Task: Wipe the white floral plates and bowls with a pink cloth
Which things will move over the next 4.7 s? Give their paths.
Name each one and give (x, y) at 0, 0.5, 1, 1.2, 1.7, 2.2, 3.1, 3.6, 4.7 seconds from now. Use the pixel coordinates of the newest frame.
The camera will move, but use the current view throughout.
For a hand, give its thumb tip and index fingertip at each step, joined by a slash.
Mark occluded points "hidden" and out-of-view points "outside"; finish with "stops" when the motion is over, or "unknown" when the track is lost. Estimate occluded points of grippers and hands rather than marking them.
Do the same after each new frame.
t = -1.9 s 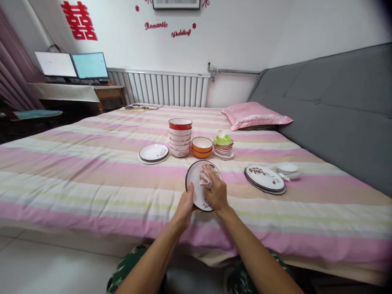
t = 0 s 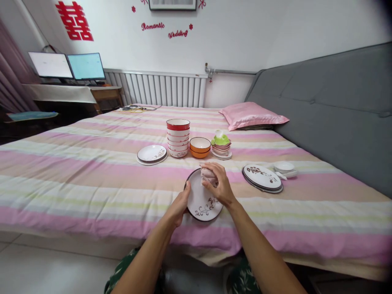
white floral plate with dark rim: (204, 194) (205, 198) (196, 185) (189, 178) (192, 174) (196, 179) (192, 185) (183, 184) (196, 175)
pink cloth: (209, 175) (209, 178) (210, 180) (206, 181) (205, 184) (215, 172) (201, 176) (200, 178) (216, 166)
left hand: (190, 181)/(201, 188) (193, 183)/(204, 194) (177, 176)/(188, 179) (171, 175)/(183, 174) (181, 180)/(192, 176) (189, 182)/(187, 185) (180, 177)/(186, 171) (167, 176)/(169, 173) (182, 187)/(180, 183)
right hand: (202, 181)/(202, 167) (204, 178)/(205, 167) (208, 172)/(207, 173) (203, 176)/(203, 177) (203, 179)/(201, 179) (211, 170)/(213, 171) (197, 179)/(195, 172) (195, 177)/(194, 174) (210, 166)/(211, 159)

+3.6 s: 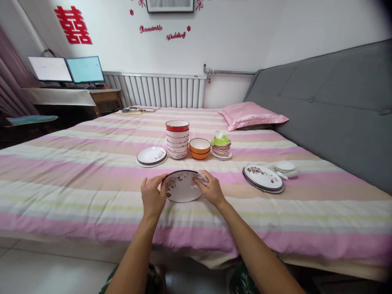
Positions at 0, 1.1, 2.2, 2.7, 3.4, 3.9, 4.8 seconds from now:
white floral plate with dark rim: (183, 186) (196, 177) (185, 185) (178, 184) (194, 184) (189, 188) (190, 184)
pink cloth: (201, 180) (217, 168) (202, 177) (197, 185) (208, 175) (196, 180) (200, 177)
left hand: (167, 179)/(169, 175) (182, 189)/(181, 186) (167, 182)/(168, 181) (159, 187)/(157, 187) (181, 190)/(179, 180) (178, 184)/(184, 177) (174, 180)/(180, 174)
right hand: (195, 179)/(194, 176) (210, 167)/(211, 160) (196, 176)/(196, 176) (192, 185)/(192, 185) (204, 174)/(204, 170) (195, 183)/(191, 175) (196, 175)/(194, 170)

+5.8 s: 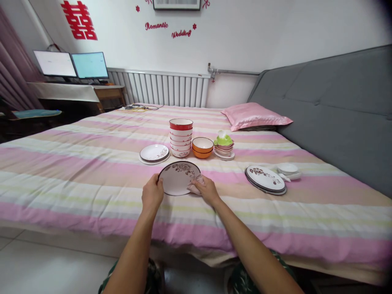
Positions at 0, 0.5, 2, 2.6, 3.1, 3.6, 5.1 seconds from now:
white floral plate with dark rim: (179, 178) (193, 177) (179, 184) (178, 184) (179, 184) (179, 184) (181, 180)
pink cloth: (197, 184) (210, 169) (195, 188) stops
left hand: (161, 179)/(164, 179) (178, 189)/(178, 188) (168, 178)/(162, 186) (167, 179)/(162, 186) (168, 178)/(161, 186) (167, 178)/(163, 185) (166, 183)/(166, 183)
right hand: (193, 181)/(193, 180) (206, 169)/(204, 165) (192, 184)/(192, 184) (192, 184)/(192, 185) (192, 184)/(193, 186) (193, 184)/(193, 185) (195, 182)/(196, 183)

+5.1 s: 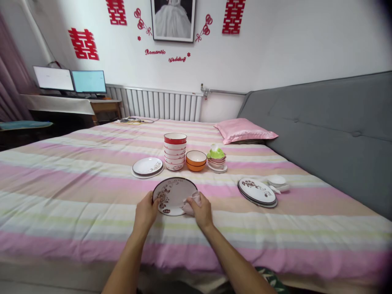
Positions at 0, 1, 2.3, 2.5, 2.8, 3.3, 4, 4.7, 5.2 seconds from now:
white floral plate with dark rim: (175, 196) (182, 202) (188, 196) (187, 205) (186, 206) (187, 201) (174, 198) (177, 196) (188, 193)
pink cloth: (192, 203) (193, 192) (204, 188) (191, 196) (189, 197) (197, 192) (191, 202) (192, 202) (201, 198)
left hand: (160, 199)/(159, 199) (170, 192)/(172, 191) (171, 199)/(171, 198) (178, 201)/(178, 193) (176, 199)/(180, 194) (174, 195)/(177, 192) (159, 198)/(158, 203) (162, 198)/(162, 199) (183, 202)/(178, 190)
right hand: (190, 198)/(191, 198) (188, 191)/(187, 189) (197, 189)/(196, 182) (195, 196)/(186, 189) (194, 199)/(183, 191) (191, 193)/(190, 187) (185, 200)/(186, 199) (188, 197)/(190, 195) (200, 188)/(198, 190)

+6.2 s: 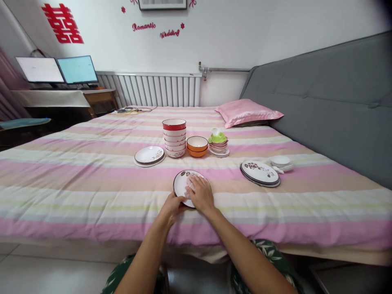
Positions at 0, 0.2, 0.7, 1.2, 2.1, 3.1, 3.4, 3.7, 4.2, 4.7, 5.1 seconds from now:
pink cloth: (194, 188) (193, 188) (191, 191) (189, 184) (196, 195) (183, 190) (184, 195) (196, 197) (192, 190) (185, 192) (186, 194)
left hand: (188, 199)/(188, 190) (188, 198)/(188, 190) (177, 192)/(174, 200) stops
right hand: (189, 185)/(190, 176) (191, 187)/(190, 178) (193, 194)/(188, 186) (190, 186)/(185, 178) (196, 199)/(192, 197) (179, 195)/(174, 191) (184, 202)/(176, 198) (194, 196)/(188, 190) (188, 187)/(185, 181) (181, 195)/(176, 188) (182, 212)/(176, 197)

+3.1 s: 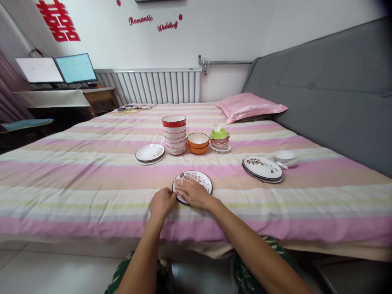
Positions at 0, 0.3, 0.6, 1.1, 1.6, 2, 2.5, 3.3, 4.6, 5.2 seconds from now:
pink cloth: (183, 188) (184, 192) (197, 194) (193, 187) (185, 189) (186, 192) (199, 199) (195, 182) (200, 189) (194, 193)
left hand: (176, 193)/(174, 197) (176, 193)/(174, 197) (176, 193)/(174, 197) (176, 193)/(174, 196) (176, 192)/(173, 196) (176, 193)/(174, 198) (176, 193)/(174, 197) (188, 182)/(189, 176) (193, 185)/(194, 179) (185, 181)/(188, 179)
right hand: (179, 193)/(174, 189) (184, 200)/(177, 196) (194, 193)/(189, 187) (188, 184)/(185, 179) (181, 193)/(176, 186) (183, 209)/(176, 195) (202, 204)/(189, 199) (200, 172)/(195, 181) (203, 170)/(201, 170) (202, 172)/(200, 171)

